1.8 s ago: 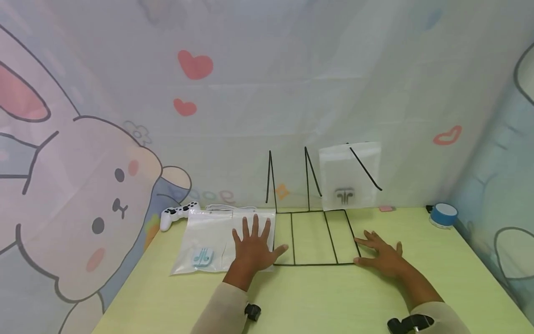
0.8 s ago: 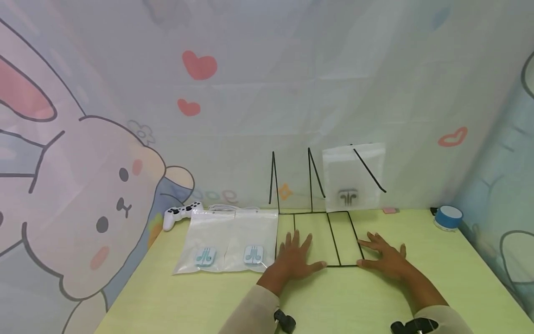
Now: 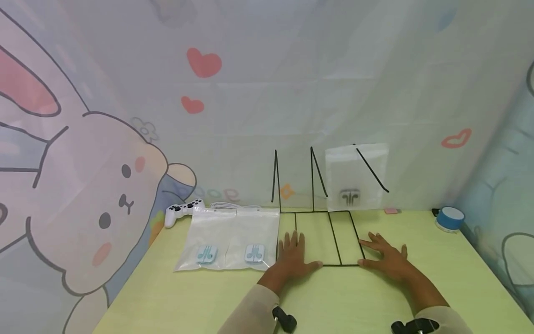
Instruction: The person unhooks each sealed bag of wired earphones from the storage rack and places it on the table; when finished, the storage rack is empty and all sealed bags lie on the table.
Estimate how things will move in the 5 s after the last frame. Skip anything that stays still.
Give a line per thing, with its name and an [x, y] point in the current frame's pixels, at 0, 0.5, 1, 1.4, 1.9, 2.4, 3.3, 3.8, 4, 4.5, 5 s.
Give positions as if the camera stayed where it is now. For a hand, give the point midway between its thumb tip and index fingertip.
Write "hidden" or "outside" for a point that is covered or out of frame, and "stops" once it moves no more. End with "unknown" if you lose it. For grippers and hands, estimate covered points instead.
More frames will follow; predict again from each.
white sealed bag with black earphones: [356, 177] [356, 177] [356, 177] [356, 177] [356, 177] [356, 177] [356, 181] [357, 182] [360, 184] [374, 185] [383, 188]
right hand: [351, 246] [352, 245] [355, 235] [361, 220] [365, 200] [362, 191] [359, 192] [353, 190] [356, 188] [369, 189] [375, 189]

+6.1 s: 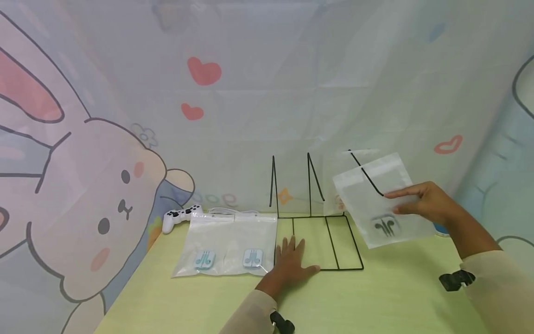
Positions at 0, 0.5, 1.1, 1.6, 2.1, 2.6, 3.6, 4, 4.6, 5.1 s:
white sealed bag with black earphones: [383, 200] [390, 205] [397, 214] [399, 218] [403, 224] [405, 227] [406, 239] [410, 240] [408, 244] [401, 247]
right hand: [379, 202] [385, 207] [393, 215] [396, 220] [400, 226] [403, 230] [404, 238] [405, 236] [401, 237] [392, 240]

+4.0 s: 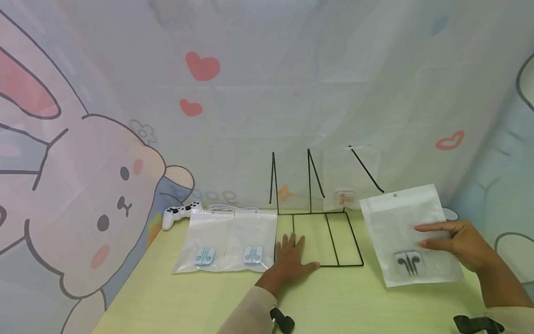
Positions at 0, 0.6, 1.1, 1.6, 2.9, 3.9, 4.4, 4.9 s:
white sealed bag with black earphones: [411, 237] [408, 241] [401, 244] [397, 248] [395, 250] [391, 253] stops
right hand: [406, 233] [401, 234] [392, 237] [389, 239] [390, 237] [392, 228] [383, 218] [375, 207]

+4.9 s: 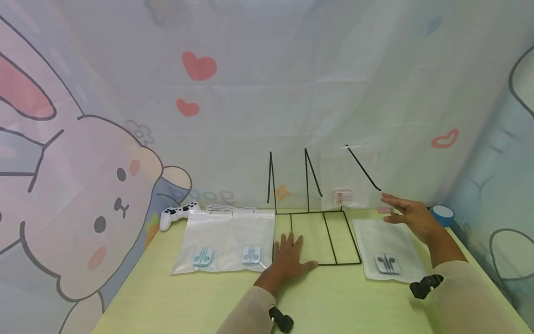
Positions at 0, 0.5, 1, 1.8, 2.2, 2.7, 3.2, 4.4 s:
clear sealed bag with pink earphones: [348, 176] [348, 176] [348, 176] [350, 182] [354, 186] [364, 188] [369, 193] [378, 204]
right hand: [372, 205] [365, 191] [360, 186] [348, 188] [354, 189] [362, 188] [368, 192] [378, 202]

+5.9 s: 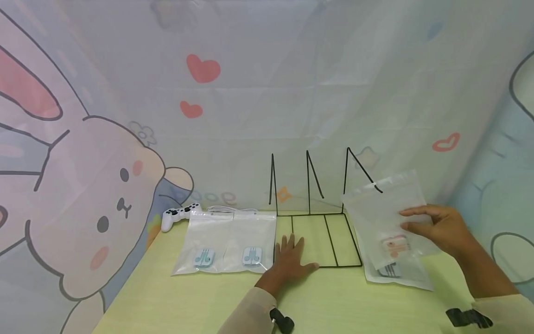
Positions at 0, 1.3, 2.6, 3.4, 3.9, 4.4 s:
clear sealed bag with pink earphones: [392, 221] [399, 239] [440, 258] [446, 263] [448, 266] [450, 268]
right hand: [391, 217] [398, 233] [430, 246] [436, 252] unknown

